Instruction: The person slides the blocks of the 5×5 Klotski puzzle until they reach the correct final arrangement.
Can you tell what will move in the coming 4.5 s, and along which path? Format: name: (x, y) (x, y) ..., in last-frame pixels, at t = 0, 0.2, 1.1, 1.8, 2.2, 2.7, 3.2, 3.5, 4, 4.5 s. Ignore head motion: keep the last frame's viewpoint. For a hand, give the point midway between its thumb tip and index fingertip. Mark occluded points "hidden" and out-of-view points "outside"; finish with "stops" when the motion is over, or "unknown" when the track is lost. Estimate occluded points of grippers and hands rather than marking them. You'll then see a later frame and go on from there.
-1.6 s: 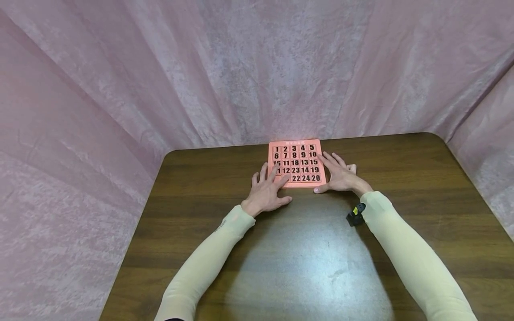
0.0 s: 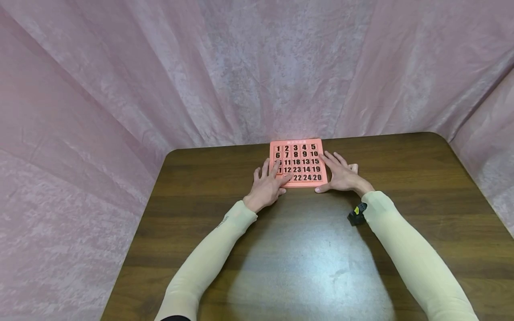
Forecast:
left hand: (287, 181) (287, 180) (280, 181) (273, 183) (285, 176) (288, 178) (288, 183) (288, 183) (287, 170) (288, 171)

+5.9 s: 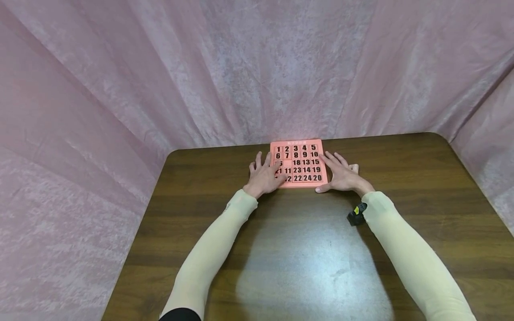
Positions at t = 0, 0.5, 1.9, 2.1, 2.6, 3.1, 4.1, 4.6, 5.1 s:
left hand: (282, 166) (280, 166) (289, 167) (289, 167) (292, 168) (287, 166) (287, 170) unknown

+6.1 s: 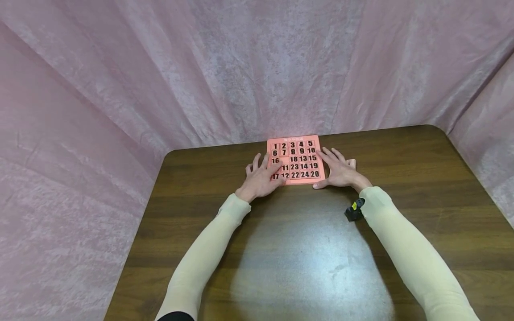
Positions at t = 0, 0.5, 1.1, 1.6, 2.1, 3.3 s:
left hand: (281, 169) (289, 177) (288, 172) (288, 167) (290, 183) (275, 180)

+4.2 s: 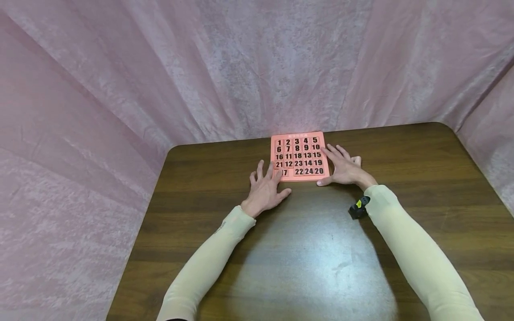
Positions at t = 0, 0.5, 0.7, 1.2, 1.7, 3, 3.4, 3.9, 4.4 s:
left hand: (283, 179) (289, 179) (287, 172) (282, 170) (281, 177) (280, 162) (281, 165) unknown

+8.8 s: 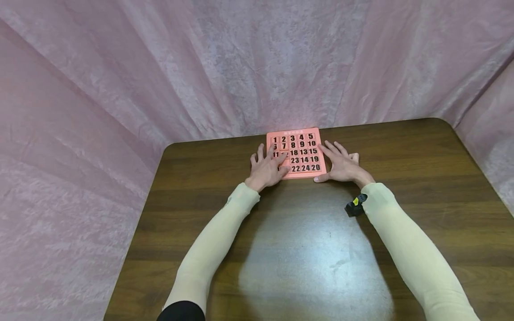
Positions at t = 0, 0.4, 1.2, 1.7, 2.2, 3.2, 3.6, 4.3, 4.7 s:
left hand: (286, 159) (286, 158) (288, 177) (288, 176) (287, 171) (299, 174) unknown

